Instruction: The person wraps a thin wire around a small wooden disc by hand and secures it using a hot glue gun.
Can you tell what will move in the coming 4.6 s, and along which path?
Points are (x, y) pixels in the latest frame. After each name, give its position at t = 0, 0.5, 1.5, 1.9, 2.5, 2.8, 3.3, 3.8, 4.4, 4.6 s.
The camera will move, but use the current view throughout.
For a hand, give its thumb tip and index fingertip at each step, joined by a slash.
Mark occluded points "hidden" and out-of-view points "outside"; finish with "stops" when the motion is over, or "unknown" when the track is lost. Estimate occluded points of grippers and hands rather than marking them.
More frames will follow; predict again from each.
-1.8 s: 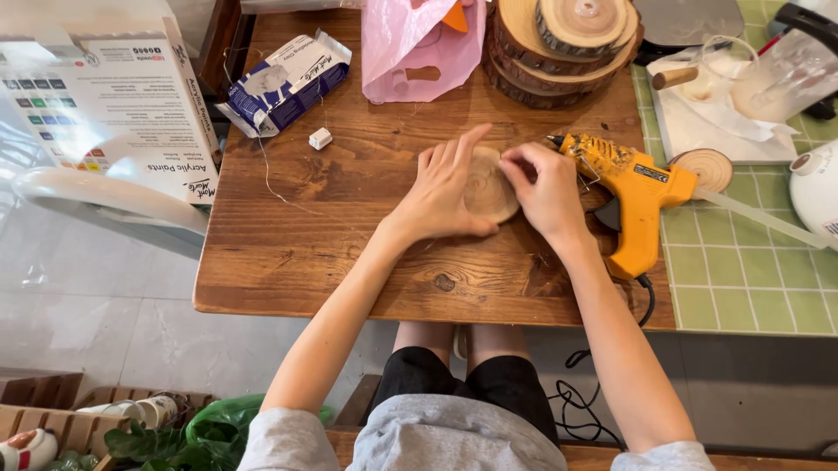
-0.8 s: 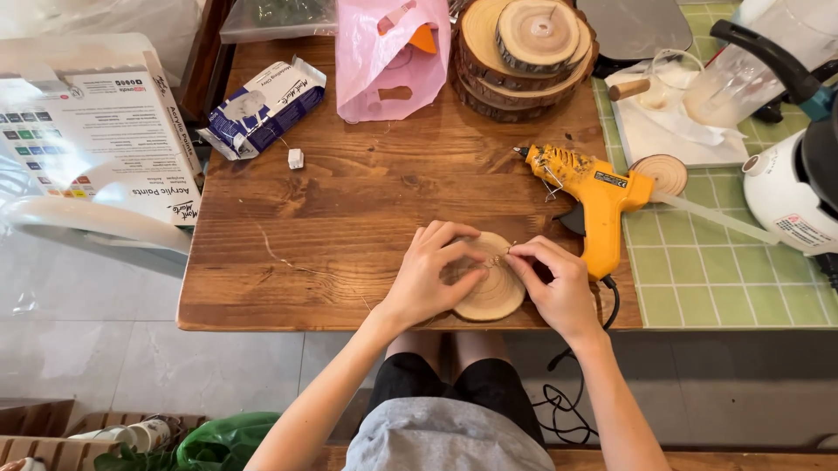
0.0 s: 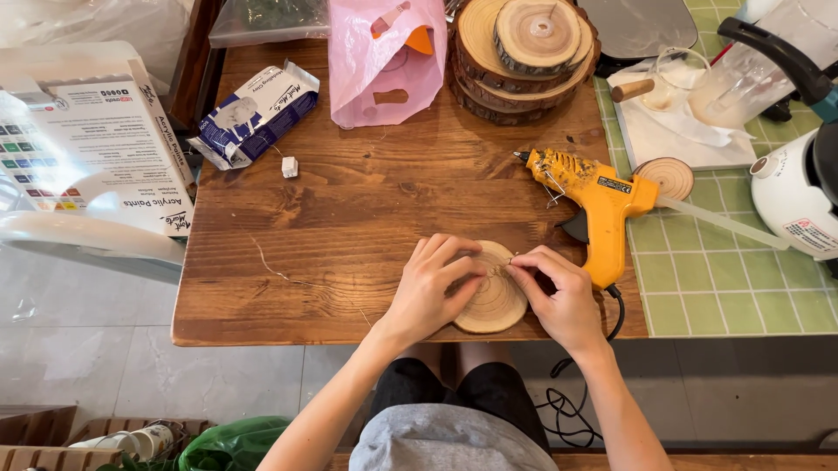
small round wooden disc: (487, 288) (487, 288) (438, 207) (437, 213) (437, 203) stops
thin copper light wire: (361, 311) (360, 311) (318, 258) (320, 236) stops
left hand: (479, 281)/(478, 272) (481, 284)/(479, 273) (453, 246)/(422, 157) (444, 251)/(441, 142) (435, 197)/(432, 189) (431, 197)/(432, 187) stops
right hand: (511, 272)/(515, 262) (512, 272)/(515, 262) (454, 185)/(456, 178) (457, 191)/(459, 184) (459, 187)/(460, 177) (459, 184)/(462, 176) (460, 182)/(461, 174) (458, 180)/(461, 172) (456, 185)/(458, 175) (455, 186)/(458, 176)

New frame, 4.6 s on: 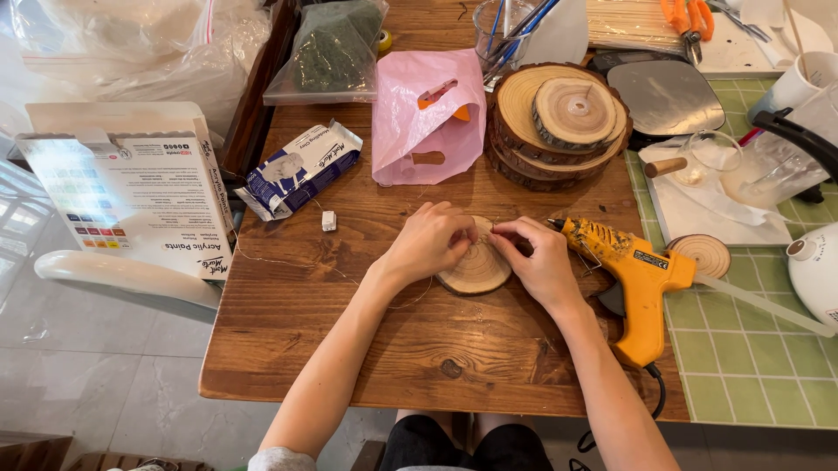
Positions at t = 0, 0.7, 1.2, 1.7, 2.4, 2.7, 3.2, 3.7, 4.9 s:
left hand: (464, 242)/(468, 240) (488, 225)/(483, 219) (488, 226)/(486, 215) (487, 223)/(483, 216) (483, 221)/(489, 218) (486, 220)/(490, 219) (479, 223)/(489, 218) (482, 219)/(500, 207) (487, 221)/(496, 222)

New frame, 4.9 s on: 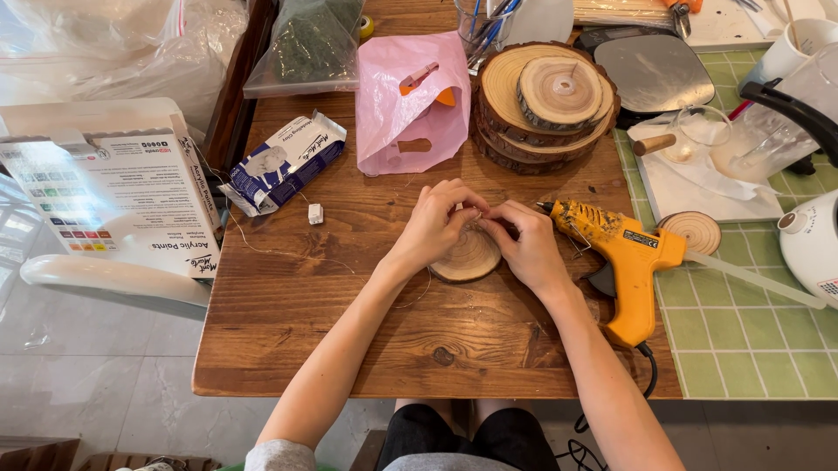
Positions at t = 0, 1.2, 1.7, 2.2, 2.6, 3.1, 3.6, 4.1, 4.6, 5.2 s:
thin copper light wire: (348, 268) (349, 267) (348, 267) (347, 267) (347, 268) (347, 269) (348, 269) (343, 279) (362, 303) (372, 316)
left hand: (475, 211)/(484, 212) (482, 215)/(481, 213) (478, 217)/(481, 209) (482, 217)/(479, 214) (482, 217)/(479, 215) (484, 219)/(480, 213) (484, 218)/(479, 214) (463, 206)/(465, 195) (432, 255)/(415, 244) (441, 255)/(424, 245)
right hand: (482, 224)/(484, 214) (485, 224)/(485, 213) (483, 225)/(483, 214) (484, 224)/(484, 213) (483, 225)/(484, 214) (487, 224)/(487, 213) (487, 225)/(487, 215) (486, 226)/(487, 215) (470, 248)/(468, 240) (476, 247)/(473, 234)

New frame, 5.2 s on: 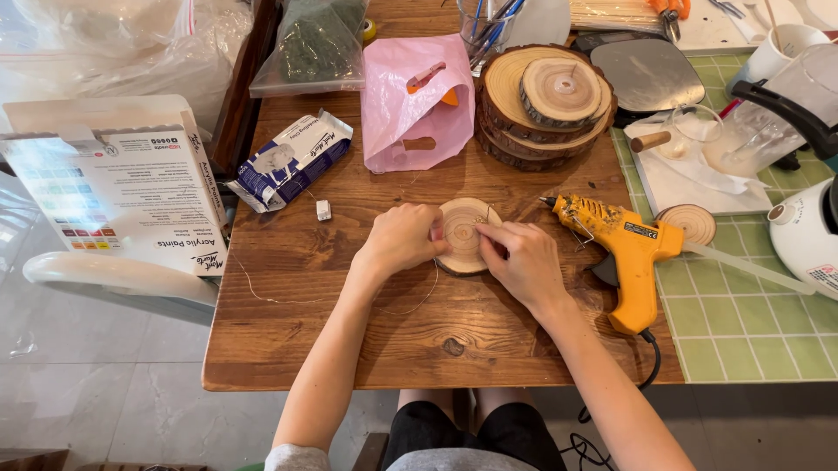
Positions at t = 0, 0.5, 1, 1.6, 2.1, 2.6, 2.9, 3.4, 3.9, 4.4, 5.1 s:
thin copper light wire: (380, 309) (381, 310) (379, 308) (350, 265) (354, 267) (346, 274) (339, 296) (338, 295) (336, 300) (330, 298) (337, 297)
left hand: (446, 249)/(430, 239) (448, 245)/(436, 237) (445, 231)/(439, 229) (461, 207)/(471, 205) (457, 212)/(471, 209) (456, 212)/(451, 206) (466, 213)/(462, 210) (469, 222)/(468, 223) (463, 214)/(460, 214) (457, 223)/(459, 220) (469, 215)/(471, 209)
right hand: (482, 240)/(479, 228) (479, 240)/(476, 228) (478, 239)/(476, 229) (481, 241)/(477, 229) (481, 241)/(478, 227) (479, 241)/(477, 228) (480, 242)/(477, 228) (480, 240)/(478, 228) (479, 226)/(483, 209) (477, 221)/(478, 215) (476, 220)/(477, 213)

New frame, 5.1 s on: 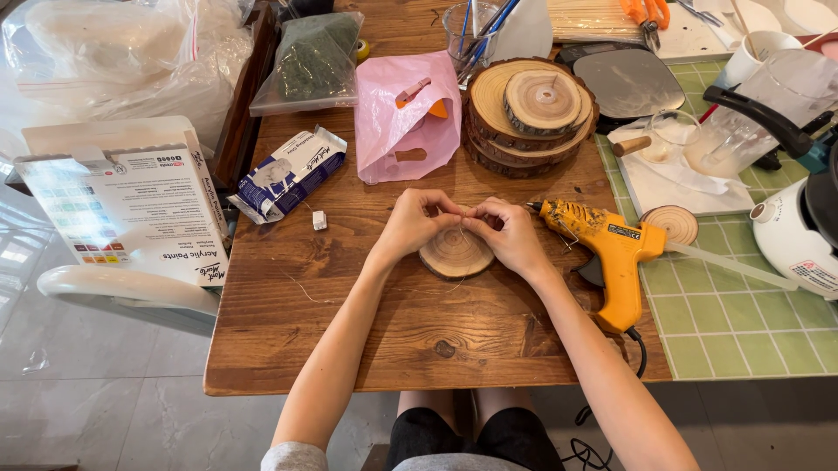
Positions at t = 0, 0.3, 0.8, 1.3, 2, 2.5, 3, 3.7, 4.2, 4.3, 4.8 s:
thin copper light wire: (333, 300) (331, 299) (329, 300) (330, 299) (331, 300) (333, 300) (328, 301) (330, 302) (354, 308) (351, 308) (333, 293)
left hand: (458, 218)/(459, 212) (459, 219)/(463, 212) (456, 214)/(468, 209) (459, 214)/(466, 212) (460, 214)/(467, 213) (458, 212)/(462, 209) (459, 213)/(464, 211) (459, 213)/(464, 211) (485, 270)/(452, 255) (462, 256)/(454, 255) (437, 237)/(446, 223)

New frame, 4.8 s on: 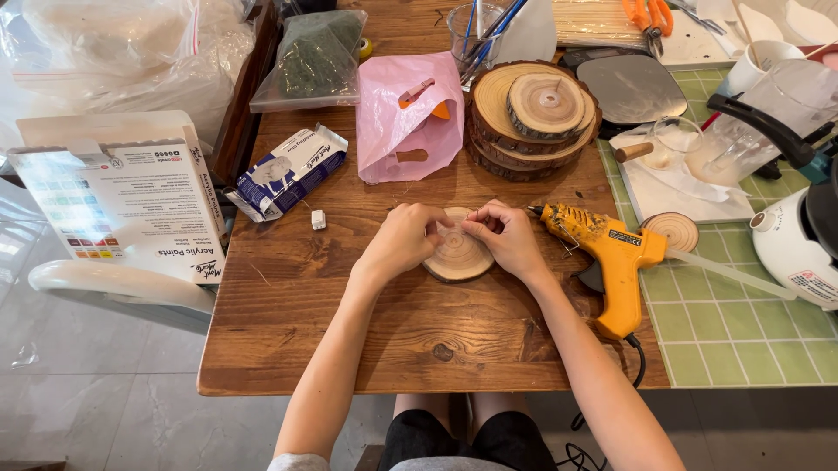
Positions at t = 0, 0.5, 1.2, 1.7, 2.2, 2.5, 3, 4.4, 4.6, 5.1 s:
thin copper light wire: (333, 293) (333, 292) (330, 294) (328, 293) (322, 282) (303, 260) (351, 256) (324, 269) stops
left hand: (439, 239)/(448, 224) (438, 228)/(451, 230) (438, 229)/(454, 227) (435, 228)/(452, 228) (431, 228)/(443, 217) (415, 222)/(426, 215) (384, 238)/(400, 226) (432, 234)/(429, 232) stops
right hand: (463, 226)/(467, 223) (463, 225)/(467, 223) (461, 229)/(464, 218) (471, 228)/(470, 218) (467, 245)/(467, 231) (466, 245)/(465, 225) (461, 249)/(457, 237) (460, 226)/(469, 217) (453, 227)/(471, 222) (455, 231)/(467, 224)

